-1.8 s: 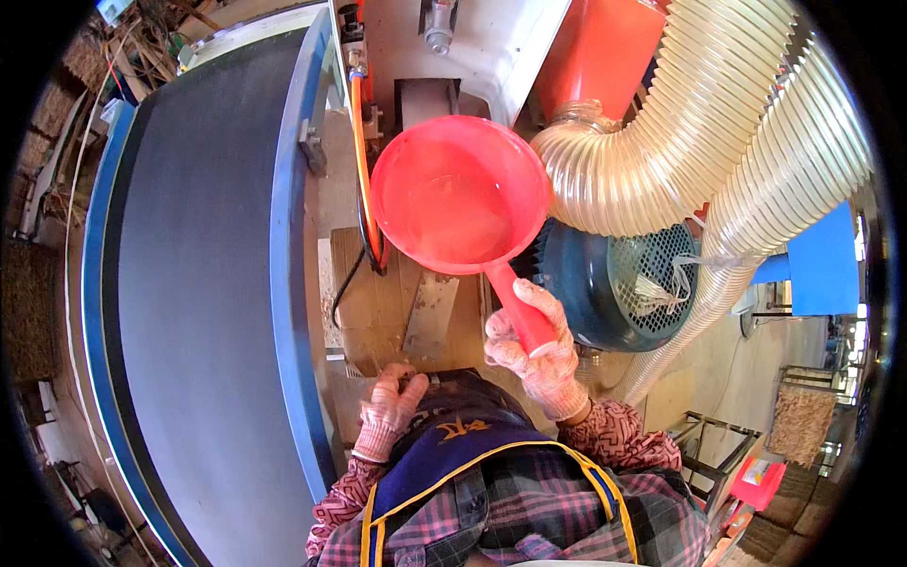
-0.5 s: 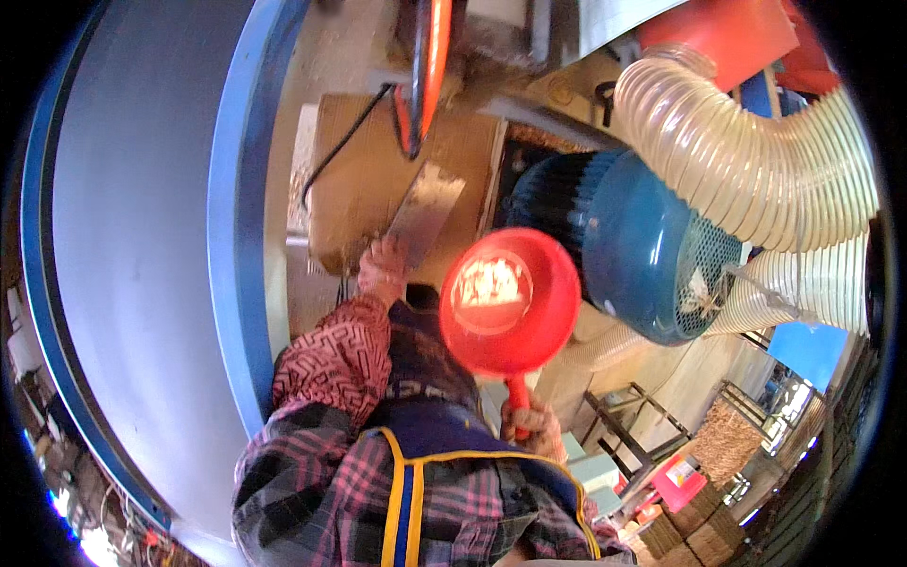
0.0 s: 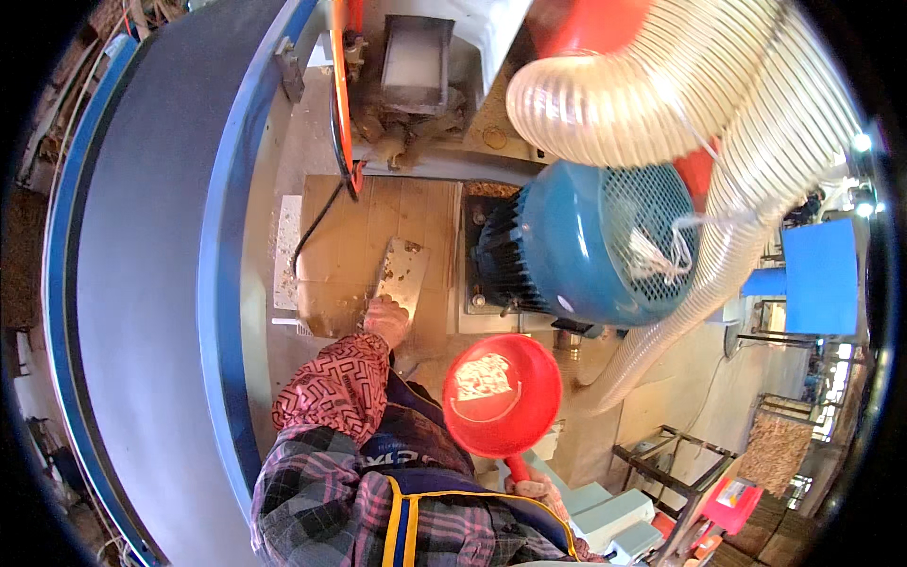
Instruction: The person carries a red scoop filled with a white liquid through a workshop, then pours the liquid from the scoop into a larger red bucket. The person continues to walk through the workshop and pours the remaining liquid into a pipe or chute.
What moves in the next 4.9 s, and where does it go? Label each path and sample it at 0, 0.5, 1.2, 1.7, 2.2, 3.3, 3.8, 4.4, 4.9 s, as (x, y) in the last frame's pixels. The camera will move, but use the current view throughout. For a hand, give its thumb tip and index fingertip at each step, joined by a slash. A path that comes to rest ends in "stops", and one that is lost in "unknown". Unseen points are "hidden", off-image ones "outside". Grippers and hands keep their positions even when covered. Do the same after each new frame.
red plastic scoop: (502, 397) (575, 439) (595, 418) (598, 417) (596, 426) (608, 414) (630, 442) (700, 457) (719, 490)
rectangular metal cover plate: (401, 278) (419, 201) (400, 108) (401, 78) (389, 58) hidden hidden hidden hidden
left hand: (391, 318)/(387, 315) (415, 283)/(406, 267) (403, 172)/(400, 151) (397, 124)/(407, 101) (371, 68)/(373, 65) (331, 75)/(345, 52) (459, 324)/(464, 300) (617, 371)/(634, 363) (607, 363)/(612, 356)
right hand: (514, 485)/(512, 467) (551, 510)/(550, 494) (555, 488)/(558, 470) (557, 484)/(559, 467) (557, 497)/(557, 479) (570, 479)/(567, 463) (582, 486)/(578, 477) (669, 470)/(667, 467) (694, 499)/(690, 495)

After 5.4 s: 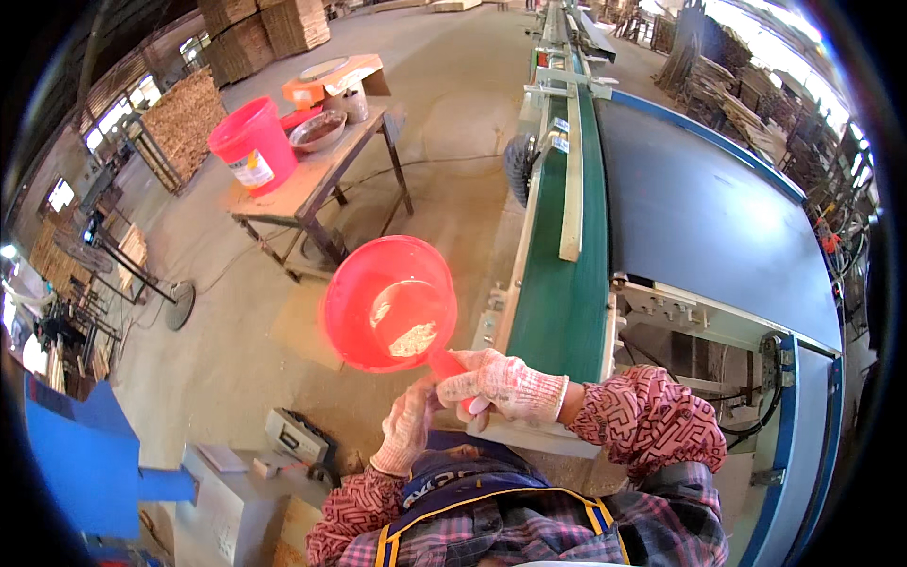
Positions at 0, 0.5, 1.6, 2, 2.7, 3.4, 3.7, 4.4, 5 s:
red plastic scoop: (390, 306) (245, 281) (179, 242) (191, 232) (192, 236) (196, 234) (198, 240) (196, 226) (193, 194)
red bucket lid: (298, 119) (298, 119) (298, 119) (298, 110) (274, 98) (232, 105) (238, 124) (209, 130) (209, 130)
left hand: (410, 391)/(438, 379) (270, 323)/(289, 329) (197, 250)/(196, 256) (203, 237)/(203, 246) (202, 244)/(205, 247) (215, 239)/(218, 243) (217, 245)/(222, 247) (215, 229)/(222, 231) (215, 203)/(220, 203)
right hand: (451, 397)/(446, 391) (254, 343)/(266, 331) (306, 124)/(311, 124) (303, 127)/(306, 123) (292, 98)/(295, 89) (267, 70)/(269, 71) (269, 86)/(273, 87) (272, 90)/(275, 85) (212, 211)/(214, 216)

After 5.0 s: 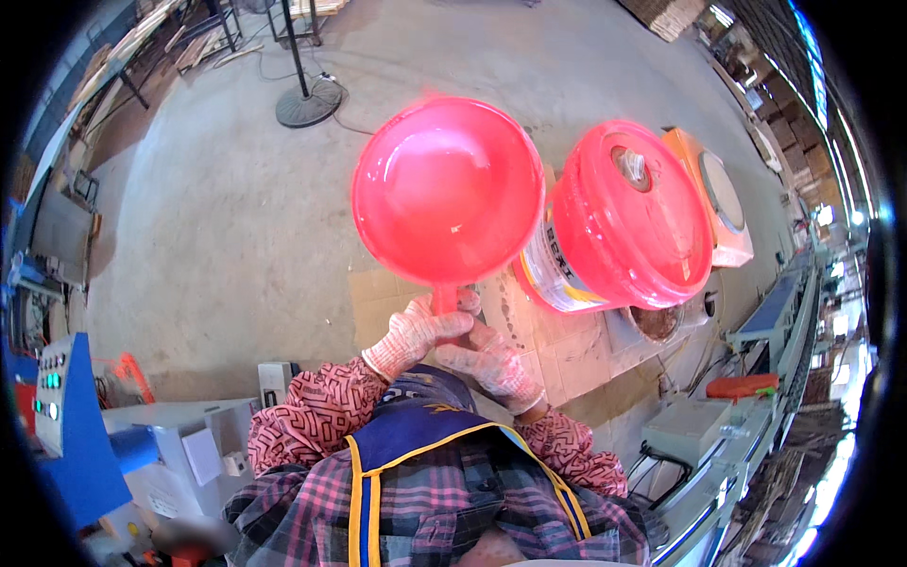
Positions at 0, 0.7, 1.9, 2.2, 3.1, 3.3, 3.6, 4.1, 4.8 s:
red plastic scoop: (448, 194) (247, 218) (135, 114) (129, 101) (124, 66) (128, 57) (122, 52) (103, 71) (74, 98)
left hand: (465, 323)/(471, 301) (325, 275)/(327, 252) (154, 111)/(157, 112) (148, 94)/(151, 94) (132, 64)/(134, 66) (133, 58)/(133, 60) (130, 49)/(132, 49) (110, 65)/(111, 65) (80, 92)/(81, 92)
right hand: (444, 349)/(437, 324) (301, 277)/(303, 272) (181, 96)/(182, 100) (265, 69)/(266, 69) (165, 58)/(167, 60) (183, 50)/(183, 51) (174, 42)/(174, 43) (142, 47)/(143, 48) (103, 74)/(104, 75)

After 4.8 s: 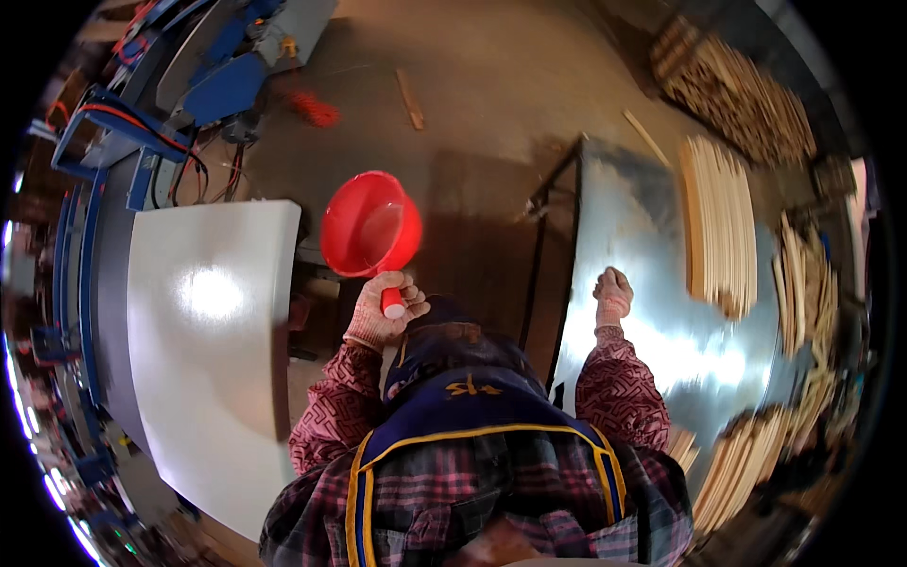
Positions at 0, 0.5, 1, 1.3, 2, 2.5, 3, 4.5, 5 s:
red plastic scoop: (371, 227) (401, 54) (402, 65) (455, 9) outside outside outside (792, 83) (798, 101)
left hand: (397, 275)/(402, 283) (423, 93)/(420, 98) (422, 68)/(430, 75) (473, 13)/(478, 17) outside outside outside (787, 76)/(787, 78) (798, 106)/(798, 105)
right hand: (607, 268)/(606, 267) (579, 149)/(578, 153) (566, 49)/(565, 52) (563, 8)/(563, 10) outside (653, 1)/(653, 4) (696, 12)/(697, 17) (790, 111)/(790, 111) (812, 149)/(810, 148)

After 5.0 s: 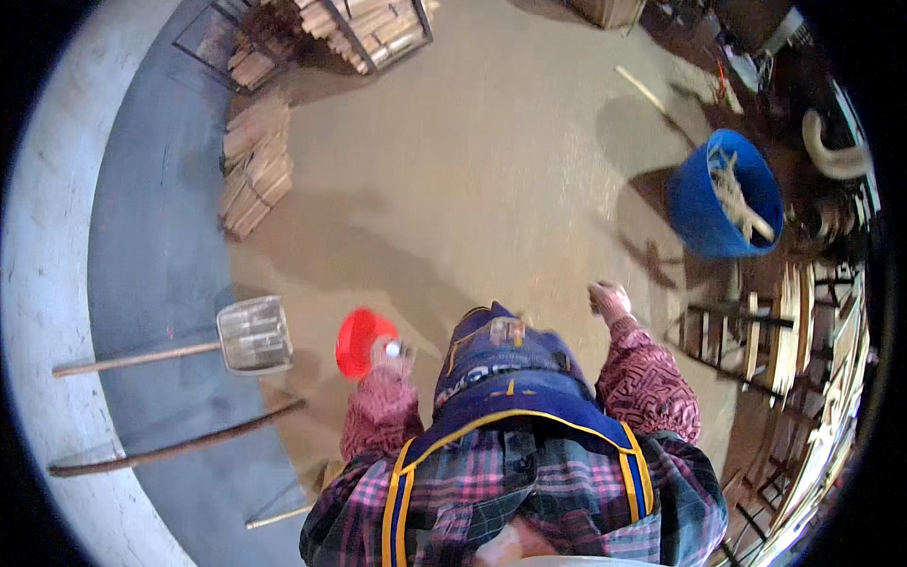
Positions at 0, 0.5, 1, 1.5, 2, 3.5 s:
red plastic scoop: (364, 343) (402, 136) outside outside outside outside
left hand: (388, 337)/(389, 345) (426, 143)/(426, 146) outside outside outside outside
right hand: (591, 287)/(589, 294) (596, 139)/(600, 143) (563, 1)/(562, 5) outside outside outside

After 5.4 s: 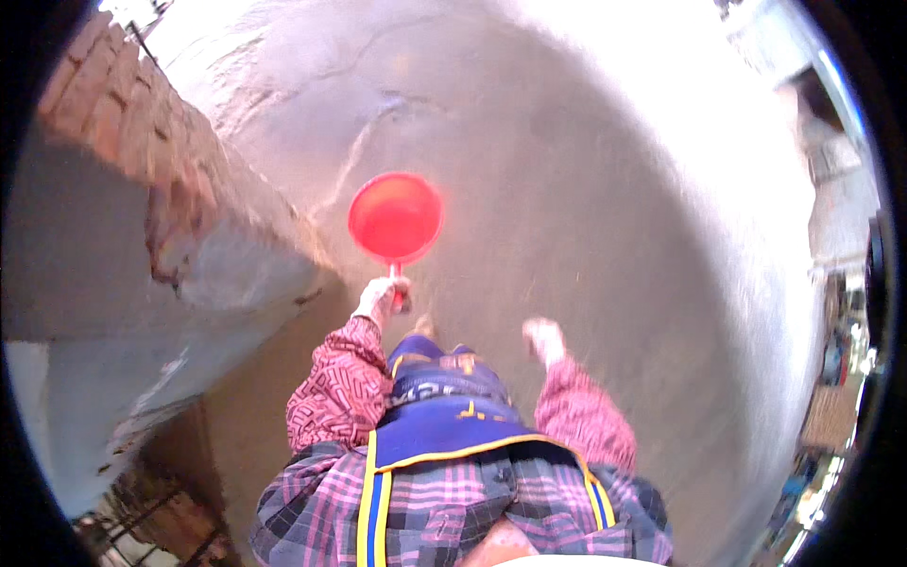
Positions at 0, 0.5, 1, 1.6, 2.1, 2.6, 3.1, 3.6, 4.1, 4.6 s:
red plastic scoop: (395, 220) (361, 196) (377, 79) outside outside outside outside outside outside outside
left hand: (403, 283)/(402, 286) (392, 198)/(395, 202) (405, 76)/(407, 78) outside/(406, 1) outside outside outside outside outside outside
right hand: (529, 333)/(530, 331) (579, 222)/(581, 221) (511, 64)/(511, 65) outside outside outside outside outside outside outside

